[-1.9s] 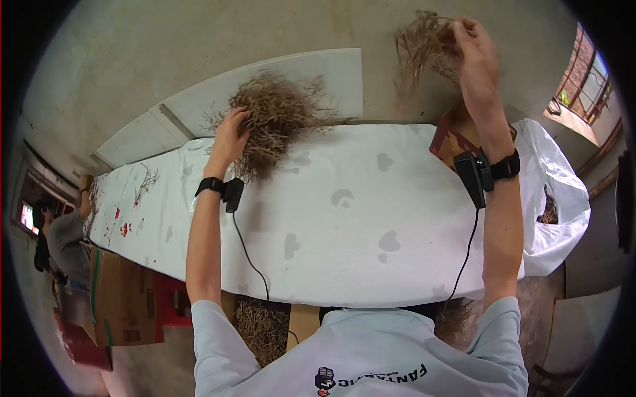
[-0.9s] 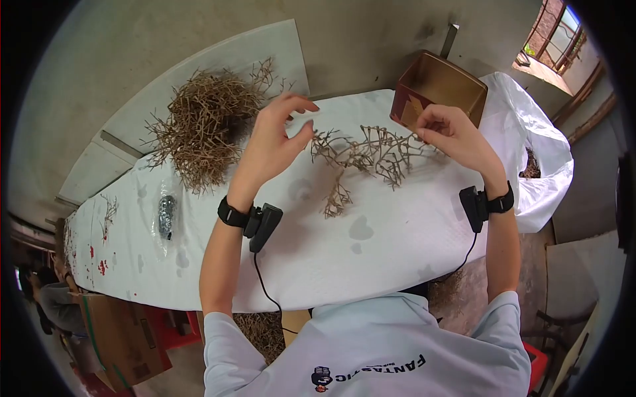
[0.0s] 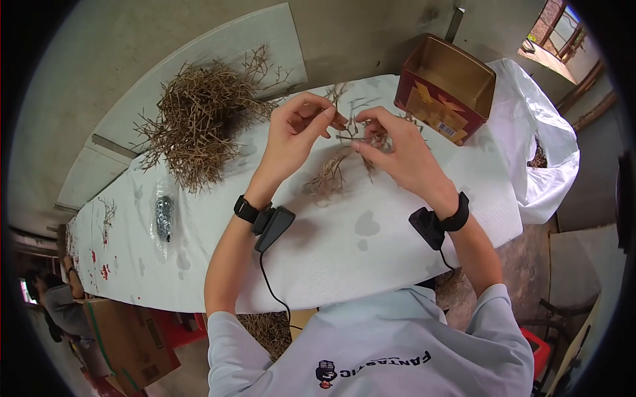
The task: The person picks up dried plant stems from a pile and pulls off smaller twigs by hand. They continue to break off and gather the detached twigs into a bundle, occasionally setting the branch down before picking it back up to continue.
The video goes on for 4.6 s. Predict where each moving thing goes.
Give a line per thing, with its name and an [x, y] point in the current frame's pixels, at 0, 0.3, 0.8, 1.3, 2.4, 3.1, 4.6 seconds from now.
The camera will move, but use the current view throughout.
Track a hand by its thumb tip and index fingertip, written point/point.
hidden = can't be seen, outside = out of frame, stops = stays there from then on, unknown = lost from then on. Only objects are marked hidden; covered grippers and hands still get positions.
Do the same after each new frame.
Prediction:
branching dried plant stem: [356, 147] [366, 145] [379, 162] [380, 180] [366, 180] [371, 182] [401, 168]
bundle of short twigs: hidden hidden hidden hidden [328, 152] [300, 127] [332, 149]
left hand: [333, 114]/[334, 107] [320, 131]/[333, 101] [332, 161]/[368, 131] [340, 180]/[359, 168] [336, 146]/[320, 153] [334, 134]/[309, 138] [363, 161]/[339, 160]
right hand: [363, 147]/[364, 124] [367, 149]/[371, 137] [372, 167]/[373, 161] [361, 186]/[364, 185] [350, 178]/[353, 179] [375, 181]/[366, 160] [400, 135]/[392, 148]

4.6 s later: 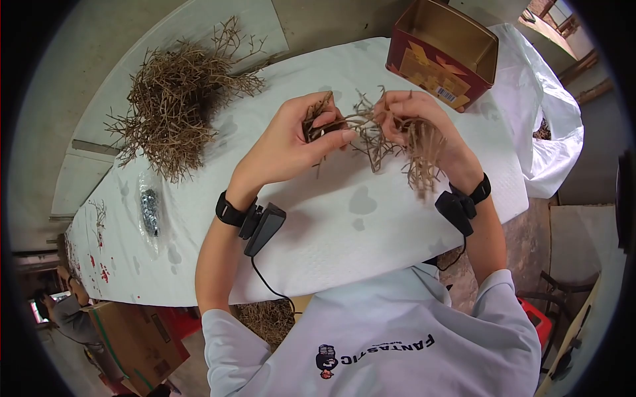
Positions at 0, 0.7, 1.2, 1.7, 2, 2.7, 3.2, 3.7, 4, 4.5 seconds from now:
branching dried plant stem: [397, 139] [368, 146] [369, 148] [374, 150] [393, 147] [396, 138] [400, 138] [389, 136] stops
bundle of short twigs: [314, 121] [308, 106] [303, 93] [242, 87] [311, 116] [230, 80] [357, 129] [322, 117] [307, 115] [294, 132]
left hand: [352, 132]/[324, 133] [335, 104]/[324, 119] [326, 86]/[320, 108] [249, 57]/[257, 79] [347, 129]/[331, 133] [247, 61]/[253, 72] [386, 156]/[382, 142] [357, 139]/[316, 133] [337, 132]/[301, 130] [322, 162]/[297, 157]
right hand: [395, 100]/[386, 116] [360, 119]/[370, 130] [358, 132]/[371, 137] [364, 127]/[368, 134] [388, 103]/[378, 116] [395, 93]/[399, 112] [393, 93]/[398, 118] [383, 104]/[388, 118] [376, 115]/[383, 122] [381, 112]/[383, 115]

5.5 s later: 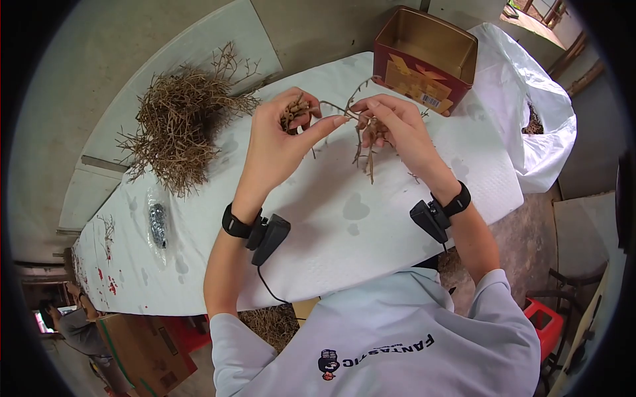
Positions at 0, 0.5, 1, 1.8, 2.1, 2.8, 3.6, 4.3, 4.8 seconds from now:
branching dried plant stem: [368, 124] [371, 125] [374, 121] [382, 124] [372, 123] [366, 132] [347, 146] [376, 155] [383, 145]
bundle of short twigs: [294, 113] [336, 136] [325, 141] [330, 125] [325, 132] [308, 109] [307, 102] [286, 118] [316, 139]
left hand: [340, 126]/[321, 123] [354, 151]/[348, 146] [348, 144]/[350, 142] [353, 121]/[350, 131] [349, 126]/[348, 134] [325, 108]/[312, 117] [312, 101]/[302, 107] [321, 116]/[314, 126] [344, 133]/[337, 151]
right hand: [367, 106]/[356, 109] [360, 116]/[353, 99] [362, 119]/[357, 117] [384, 110]/[386, 105] [366, 114]/[367, 109] [365, 129]/[370, 126] [370, 163]/[373, 162] [398, 101]/[389, 98] [418, 80]/[388, 84]

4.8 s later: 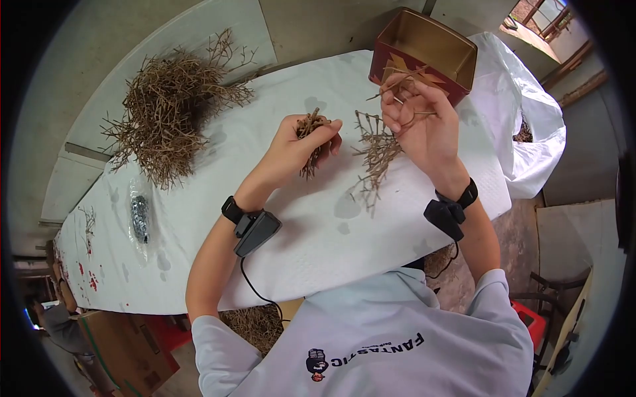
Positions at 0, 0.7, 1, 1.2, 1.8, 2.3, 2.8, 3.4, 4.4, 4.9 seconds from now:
branching dried plant stem: [383, 144] [395, 146] [388, 151] [387, 151] [392, 161] [396, 154] [400, 151] stops
bundle of short twigs: [313, 134] [350, 111] [341, 106] [341, 106] [342, 125] [287, 87] [317, 106] [318, 102] [318, 104] [337, 116]
left hand: [342, 129]/[334, 147] [376, 132]/[351, 126] [372, 120]/[349, 116] [375, 122]/[352, 116] [336, 134]/[338, 121] [306, 90]/[302, 80] [341, 118]/[340, 112] [351, 111]/[339, 113] [354, 120]/[332, 119] [367, 139]/[341, 127]
right hand: [422, 82]/[392, 83] [400, 108]/[394, 99] [379, 130]/[380, 122] [379, 125]/[378, 118] [377, 144]/[381, 143] [386, 135]/[386, 134] [390, 127]/[388, 127] [406, 121]/[406, 126] [387, 126]/[388, 114] [384, 128]/[384, 112]

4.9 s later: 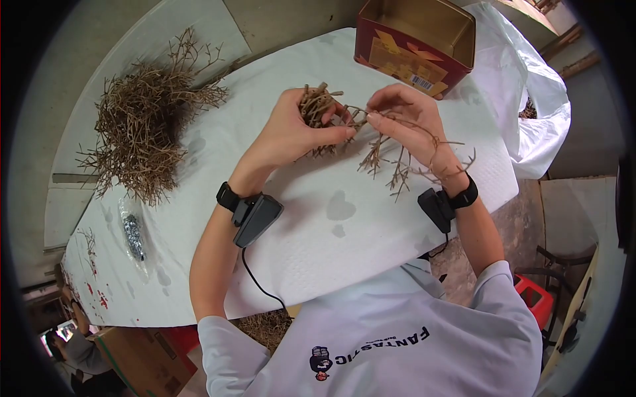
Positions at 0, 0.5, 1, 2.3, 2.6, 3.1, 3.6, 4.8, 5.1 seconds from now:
branching dried plant stem: [392, 141] [393, 152] [406, 142] [377, 179] [378, 186] [405, 131] [398, 125] [411, 126] [490, 98]
bundle of short twigs: [317, 111] [335, 118] [327, 116] [327, 115] [300, 100] [278, 90] [347, 123] [369, 139] [385, 181]
left hand: [355, 135]/[323, 124] [364, 136]/[339, 129] [350, 130]/[334, 119] [328, 123]/[328, 106] [302, 102]/[299, 91] [311, 85]/[295, 93] [378, 131]/[369, 136] [367, 146]/[368, 143] [381, 175]/[391, 168]
right hand: [375, 119]/[372, 99] [367, 129]/[362, 117] [368, 132]/[361, 120] [362, 150]/[362, 147] [375, 163]/[378, 165] [390, 112]/[385, 109] [382, 110]/[375, 112] [399, 101]/[399, 108] [490, 76]/[483, 78]

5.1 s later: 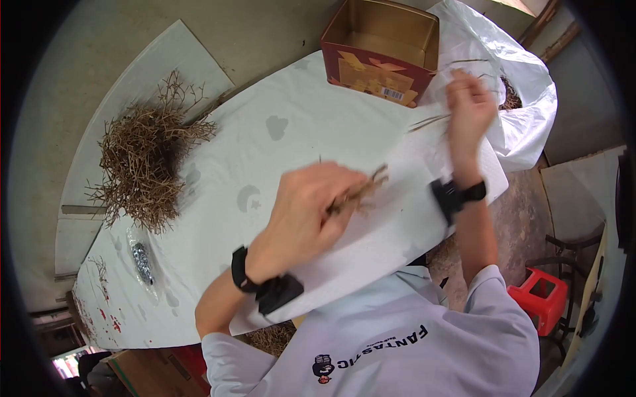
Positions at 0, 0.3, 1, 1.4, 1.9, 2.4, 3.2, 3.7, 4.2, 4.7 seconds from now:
branching dried plant stem: [457, 97] [431, 96] [357, 119] [358, 114] [368, 107] [345, 135] [347, 126] [424, 153] hidden hidden
bundle of short twigs: [353, 196] [325, 161] [326, 155] [335, 164] [338, 264] [255, 290] [243, 322] [245, 309] [237, 357] [248, 346]
left hand: [348, 191]/[357, 182] [353, 151]/[347, 162] [362, 162]/[341, 170] [358, 172]/[345, 177] [353, 246]/[348, 246] [279, 281]/[274, 283] [246, 311]/[243, 310] [250, 300]/[244, 297] [252, 368]/[243, 354] [247, 343]/[250, 342]
right hand: [453, 74]/[447, 78] [425, 86]/[420, 85] [354, 115]/[347, 115] [355, 112]/[350, 115] [359, 109]/[355, 113] [354, 174]/[355, 158] [368, 113]/[364, 103] [453, 159]/[443, 164] [493, 234]/[491, 228] [441, 236]/[440, 234]

